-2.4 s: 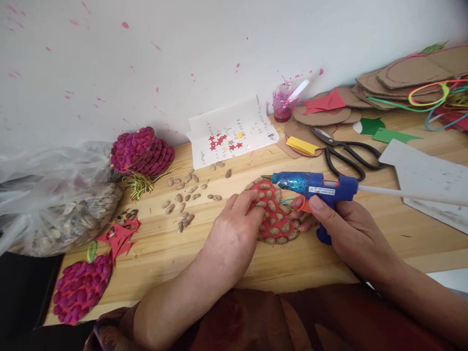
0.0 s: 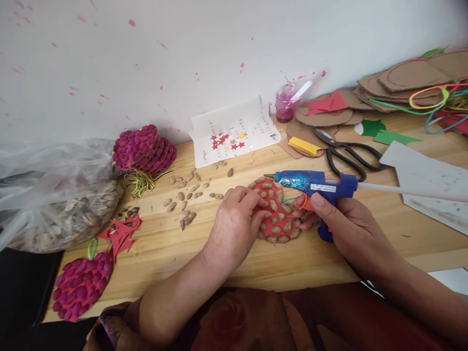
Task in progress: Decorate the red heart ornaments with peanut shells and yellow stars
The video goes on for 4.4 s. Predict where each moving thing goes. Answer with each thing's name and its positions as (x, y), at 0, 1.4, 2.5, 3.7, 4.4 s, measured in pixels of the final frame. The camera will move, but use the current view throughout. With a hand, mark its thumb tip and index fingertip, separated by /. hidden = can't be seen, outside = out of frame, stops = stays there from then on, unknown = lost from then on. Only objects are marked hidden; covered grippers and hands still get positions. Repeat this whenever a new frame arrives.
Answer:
left hand: (263, 209)/(264, 208) (274, 242)/(268, 209) (278, 236)/(268, 211) (263, 218)/(261, 223) (273, 220)/(270, 224)

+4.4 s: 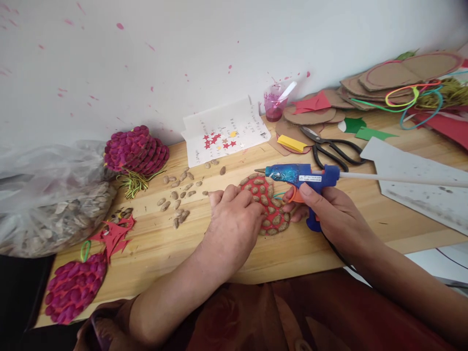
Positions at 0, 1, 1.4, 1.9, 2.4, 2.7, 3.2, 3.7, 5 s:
blue hot glue gun: (305, 177) (317, 183) (313, 198) (310, 198) (308, 198) (308, 196) (308, 195) (310, 195) (307, 200)
left hand: (264, 214)/(261, 218) (244, 191)/(242, 193) (240, 190)/(238, 192) (241, 190)/(239, 192) (242, 190)/(240, 192) (242, 191)/(240, 194) (241, 190)/(238, 193) (238, 188)/(236, 190) (237, 188)/(236, 190)
right hand: (298, 186)/(292, 202) (311, 194)/(292, 207) (307, 210)/(307, 234) (304, 212)/(294, 226) (301, 209)/(293, 225) (302, 209)/(296, 227) (301, 208)/(295, 225) (303, 209)/(294, 224) (300, 215)/(295, 228)

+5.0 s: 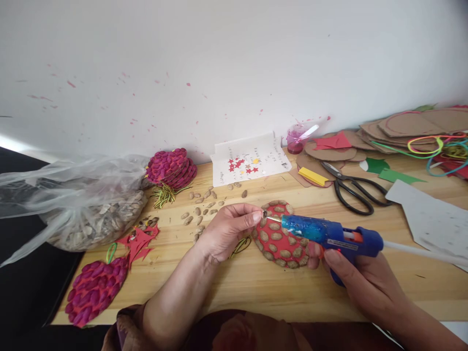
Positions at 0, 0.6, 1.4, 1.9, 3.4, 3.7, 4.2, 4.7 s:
blue hot glue gun: (331, 236) (332, 216) (326, 215) stops
left hand: (265, 215)/(261, 216) (276, 237)/(278, 240) (279, 243)/(277, 250) (279, 244)/(277, 250) (266, 260)/(287, 247) (267, 260)/(284, 247) (269, 259)/(284, 248) (271, 268)/(286, 258)
right hand: (325, 250)/(319, 264) (325, 224)/(315, 242) (321, 222)/(310, 235) stops

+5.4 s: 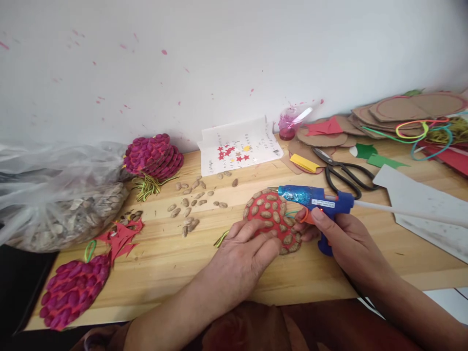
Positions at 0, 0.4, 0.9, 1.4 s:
blue hot glue gun: (317, 199) (316, 198) (319, 197) (359, 223)
left hand: (270, 255)/(279, 247) (272, 253)/(278, 249) (270, 249)/(282, 246) (242, 249)/(248, 223)
right hand: (310, 209)/(300, 220) (309, 209)/(300, 219) (312, 206)/(301, 214) (354, 228)/(335, 235)

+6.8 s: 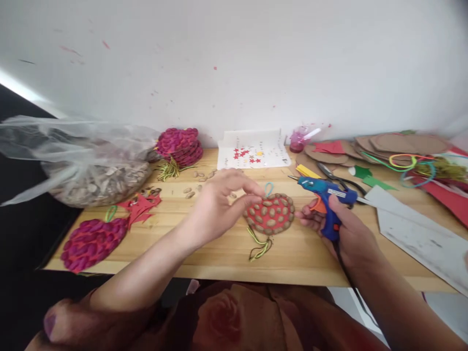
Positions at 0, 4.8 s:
left hand: (262, 198)/(266, 199) (172, 156)/(169, 161)

